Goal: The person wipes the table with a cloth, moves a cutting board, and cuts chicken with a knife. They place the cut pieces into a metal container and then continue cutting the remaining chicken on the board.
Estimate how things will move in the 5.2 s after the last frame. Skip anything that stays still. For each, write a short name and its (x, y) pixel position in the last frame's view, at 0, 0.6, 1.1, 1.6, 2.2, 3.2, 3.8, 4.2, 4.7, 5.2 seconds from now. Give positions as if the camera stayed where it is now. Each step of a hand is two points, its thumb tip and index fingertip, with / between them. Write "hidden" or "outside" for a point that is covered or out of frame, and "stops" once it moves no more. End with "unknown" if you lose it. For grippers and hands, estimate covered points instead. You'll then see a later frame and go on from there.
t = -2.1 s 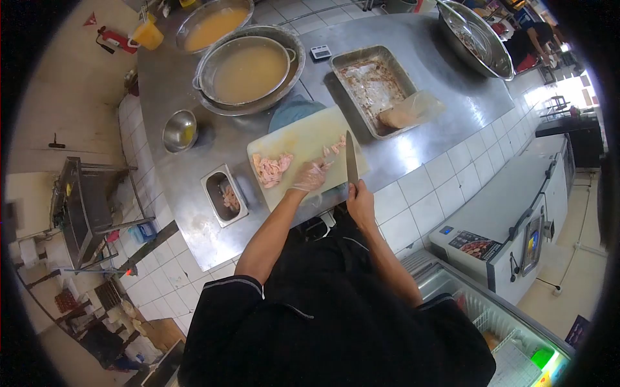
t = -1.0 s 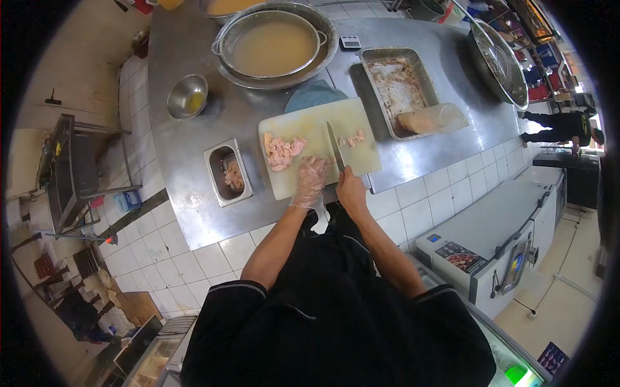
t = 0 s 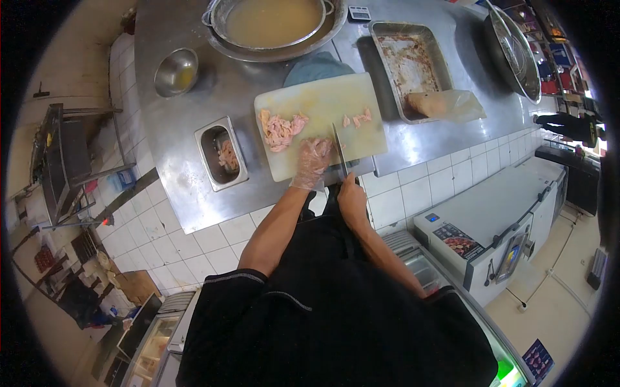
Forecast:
kitchen knife: (342, 158) (333, 124) (354, 132) (338, 130) (355, 132) (349, 158) (322, 119) (320, 124) (333, 158) (348, 134)
left hand: (329, 149)/(330, 143) (329, 147)/(329, 145) (330, 146)/(329, 143) (328, 145)/(328, 144) (325, 149)/(323, 146) (337, 142)/(335, 139) (316, 150)/(317, 145) stops
right hand: (345, 183)/(349, 180) (337, 151)/(341, 147) (355, 155)/(359, 154) (341, 157)/(345, 152) (354, 155)/(357, 155) (353, 182)/(356, 180) (326, 143)/(331, 143) (328, 154)/(332, 149) (342, 183)/(345, 182) (349, 155)/(354, 157)

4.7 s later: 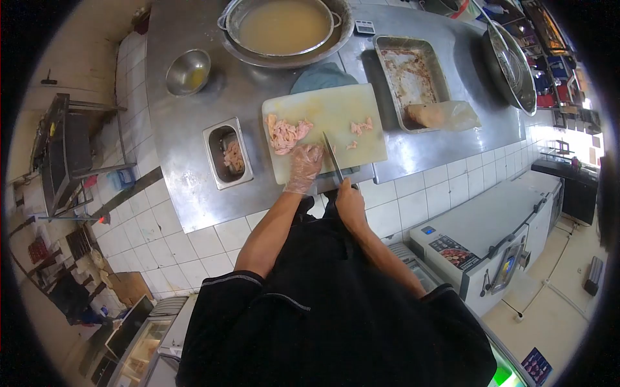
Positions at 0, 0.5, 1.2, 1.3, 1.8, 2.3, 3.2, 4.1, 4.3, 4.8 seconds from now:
kitchen knife: (335, 164) (350, 140) (389, 166) (397, 166) (411, 149) (418, 138) (415, 142) (386, 144) (391, 146) (404, 149)
bunch of small chicken pieces: (360, 129) (360, 129) (360, 129) (360, 129) (360, 129) (362, 122) (340, 117) (249, 137) hidden hidden
yellowish chicken piece: (271, 121) (271, 121) (271, 121) (271, 121) (271, 121) (271, 121) (271, 121) (271, 121) (272, 117) (273, 105)
left hand: (321, 153)/(321, 148) (321, 152)/(321, 149) (331, 152)/(330, 146) (340, 147)/(339, 143) (350, 150)/(344, 142) (367, 120)/(361, 120) (354, 117)/(349, 118) (271, 124)/(266, 122) (278, 118)/(269, 121) (274, 108)/(272, 114)
right hand: (343, 188)/(346, 187) (351, 161)/(355, 163) (383, 184)/(383, 187) (389, 186)/(389, 188) (409, 169)/(410, 172) (420, 159)/(423, 161) (416, 164)/(418, 163) (386, 166)/(389, 161) (391, 169)/(393, 166) (402, 172)/(404, 170)

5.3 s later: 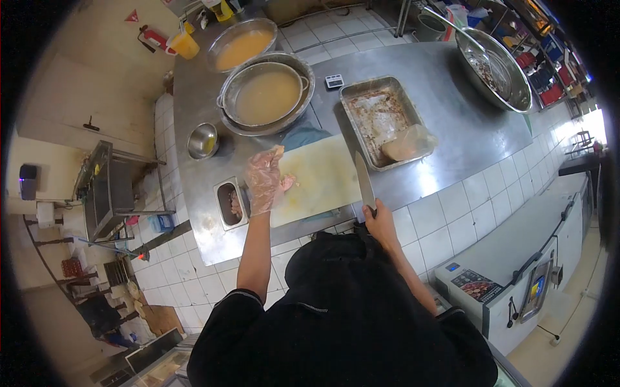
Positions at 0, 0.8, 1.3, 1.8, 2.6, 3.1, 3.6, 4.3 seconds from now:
kitchen knife: (365, 185) (375, 186) (376, 185) (344, 178) (366, 172) (345, 186) (345, 188) (327, 161)
yellowish chicken piece: (278, 152) (303, 164) (327, 166) (332, 173) (344, 169) (332, 179) (328, 178) (324, 179)
left hand: (278, 156)/(274, 154) (300, 155)/(300, 158) (329, 154)/(329, 159) (327, 168)/(325, 170) (346, 161)/(344, 163) (325, 174)/(321, 175) (328, 186)/(328, 182) (325, 187)/(325, 180)
right hand: (365, 208)/(371, 205) (372, 206)/(378, 206) (374, 206)/(380, 207) (352, 196)/(357, 197) (368, 194)/(372, 197) (352, 204)/(356, 204) (351, 206)/(356, 206) (334, 183)/(337, 164)

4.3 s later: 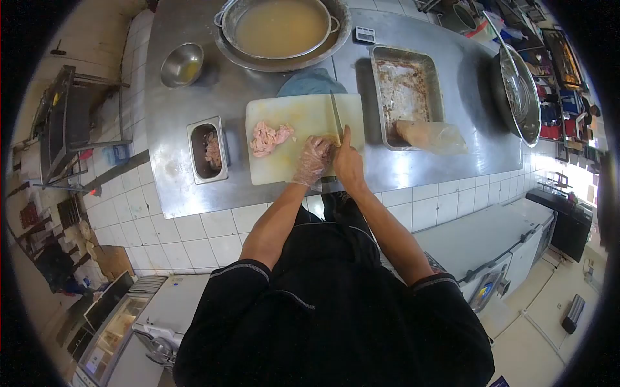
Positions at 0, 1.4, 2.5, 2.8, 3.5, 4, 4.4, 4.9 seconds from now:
kitchen knife: (338, 122) (343, 158) (333, 120) (340, 142) (346, 142) (332, 115) (336, 130) (345, 152)
right hand: (340, 149)/(348, 129) (347, 192)/(349, 165) (343, 152)/(340, 126) (347, 176)/(347, 149) (350, 175)/(355, 148) (341, 145)/(339, 119) (345, 163)/(343, 137) (352, 186)/(353, 159)

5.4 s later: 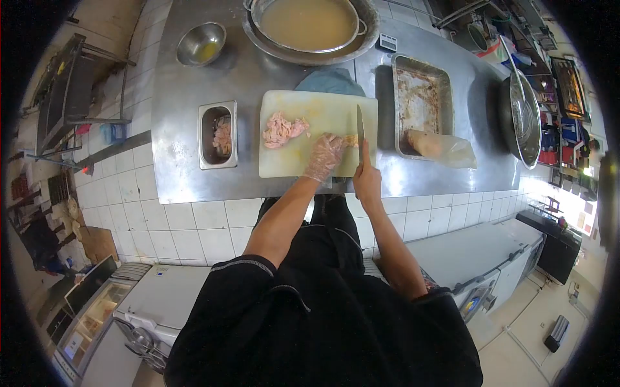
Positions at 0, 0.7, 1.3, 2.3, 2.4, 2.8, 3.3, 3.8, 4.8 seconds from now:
kitchen knife: (361, 132) (357, 150) (358, 131) (394, 183) (391, 180) (380, 176) (385, 195) (392, 189) (360, 152)
left hand: (341, 147)/(345, 140) (342, 145)/(342, 140) (339, 154)/(342, 149) (320, 141)/(320, 135) (253, 127)/(248, 120) (264, 143)/(263, 136) (328, 145)/(326, 136) (345, 135)/(343, 136) (337, 136)/(337, 131)
right hand: (361, 167)/(368, 139) (355, 186)/(363, 157) (359, 161)/(367, 136) (383, 201)/(402, 186) (379, 200)/(398, 184) (370, 197)/(389, 181) (373, 212)/(394, 198) (378, 208)/(400, 193) (354, 184)/(369, 159)

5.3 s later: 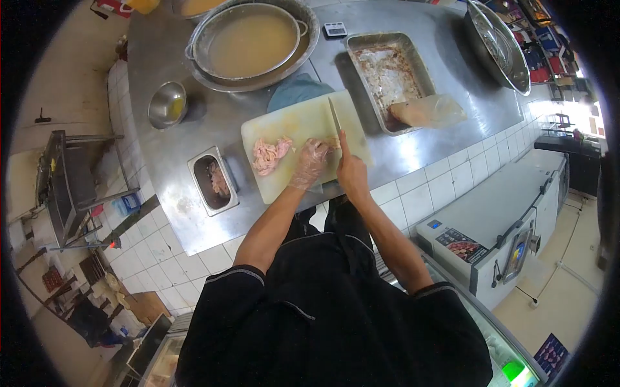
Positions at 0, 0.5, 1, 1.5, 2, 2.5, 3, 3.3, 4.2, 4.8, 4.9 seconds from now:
kitchen knife: (337, 124) (331, 119) (342, 164) (347, 148) (329, 114) (339, 144) (342, 148) (323, 124) (334, 163) (338, 140) (330, 138)
yellowish chicken piece: (330, 143) (332, 140) (335, 145) (333, 144) (328, 143) (330, 143) (324, 146) (314, 147) (322, 151) stops
right hand: (343, 161)/(346, 130) (338, 153)/(336, 123) (346, 199)/(350, 170) (350, 179)/(354, 151) (339, 147)/(336, 118) (347, 179)/(346, 151) (349, 181)/(351, 152) (333, 156)/(331, 128) (341, 197)/(342, 169) (347, 170)/(347, 143) (343, 165)/(339, 137)

